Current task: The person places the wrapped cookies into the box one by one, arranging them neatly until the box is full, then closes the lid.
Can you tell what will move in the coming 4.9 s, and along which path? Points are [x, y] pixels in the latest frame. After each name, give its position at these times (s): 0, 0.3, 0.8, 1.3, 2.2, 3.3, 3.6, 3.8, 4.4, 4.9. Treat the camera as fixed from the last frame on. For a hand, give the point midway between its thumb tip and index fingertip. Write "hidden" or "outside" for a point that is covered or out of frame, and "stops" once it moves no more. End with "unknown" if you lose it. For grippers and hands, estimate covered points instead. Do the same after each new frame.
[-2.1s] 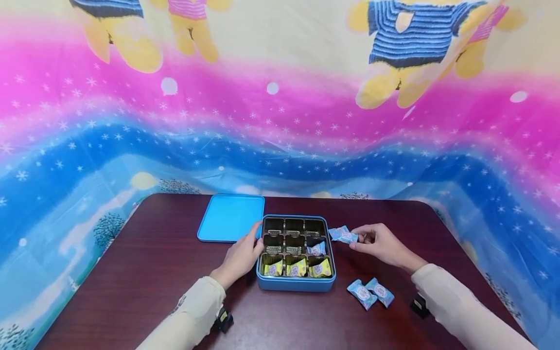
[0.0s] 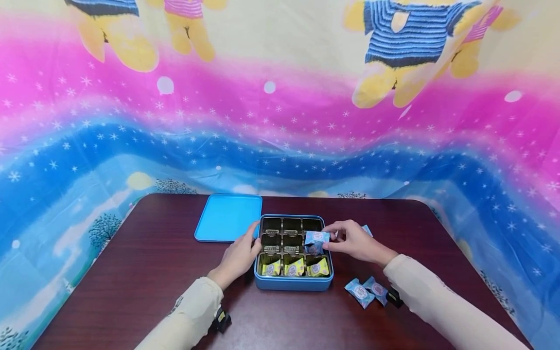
blue wrapped cookie: [318, 237] [313, 238] [305, 240] [300, 241] [294, 245] stops
right hand: [324, 241] [320, 241] [311, 242] [305, 243] [298, 246] [293, 247] [292, 247] [292, 247] [295, 243] [300, 241]

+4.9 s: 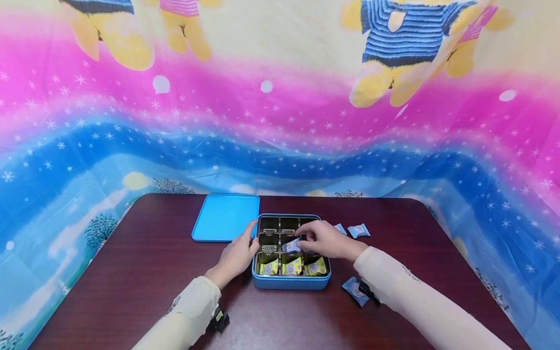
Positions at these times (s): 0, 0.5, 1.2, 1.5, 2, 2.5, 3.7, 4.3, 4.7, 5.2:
right hand: [298, 241] [307, 241] [322, 240] [326, 243] [334, 250] [343, 258] [360, 291] [355, 291] [355, 288] [359, 290]

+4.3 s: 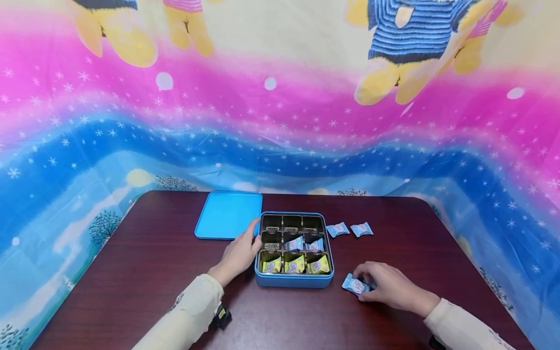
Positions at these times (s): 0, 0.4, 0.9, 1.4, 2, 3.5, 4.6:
blue wrapped cookie: [356, 286] [354, 285] [354, 286] [353, 285] [353, 275] [344, 255] [327, 246]
right hand: [358, 290] [358, 287] [363, 289] [359, 286] [360, 279] [352, 259] [334, 251]

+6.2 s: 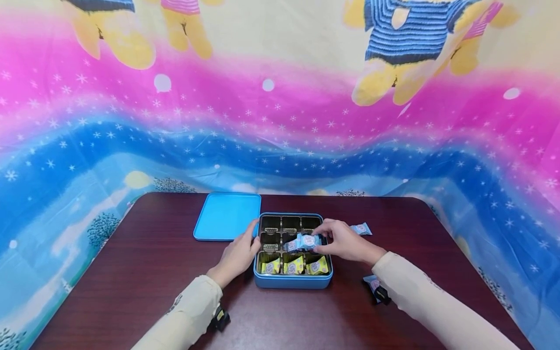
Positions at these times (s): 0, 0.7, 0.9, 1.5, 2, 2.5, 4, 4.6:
blue wrapped cookie: [308, 241] [298, 240] [296, 241] [291, 241] [285, 240] [280, 241] [272, 244] [272, 244]
right hand: [314, 244] [303, 243] [301, 244] [296, 243] [291, 243] [286, 244] [275, 244] [272, 243]

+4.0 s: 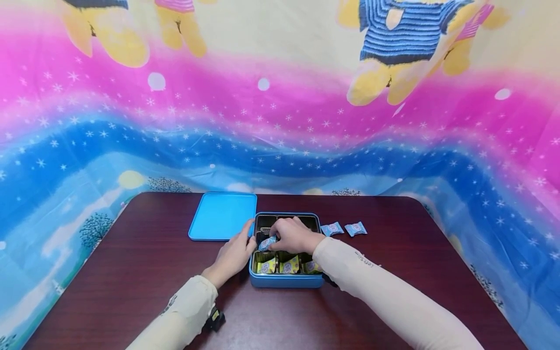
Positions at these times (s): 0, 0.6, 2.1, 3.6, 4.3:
right hand: [270, 244] [268, 243] [307, 222] [346, 224] [356, 227]

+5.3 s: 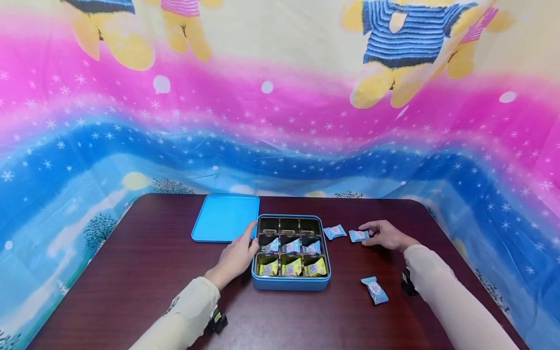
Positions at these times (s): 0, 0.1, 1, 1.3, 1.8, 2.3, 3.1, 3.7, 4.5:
blue wrapped cookie: [359, 235] [359, 235] [359, 236] [360, 235] [360, 234] [361, 233] [356, 229] [351, 226] [343, 225]
right hand: [364, 236] [364, 236] [365, 237] [366, 237] [366, 237] [366, 234] [362, 231] [357, 228] [349, 226]

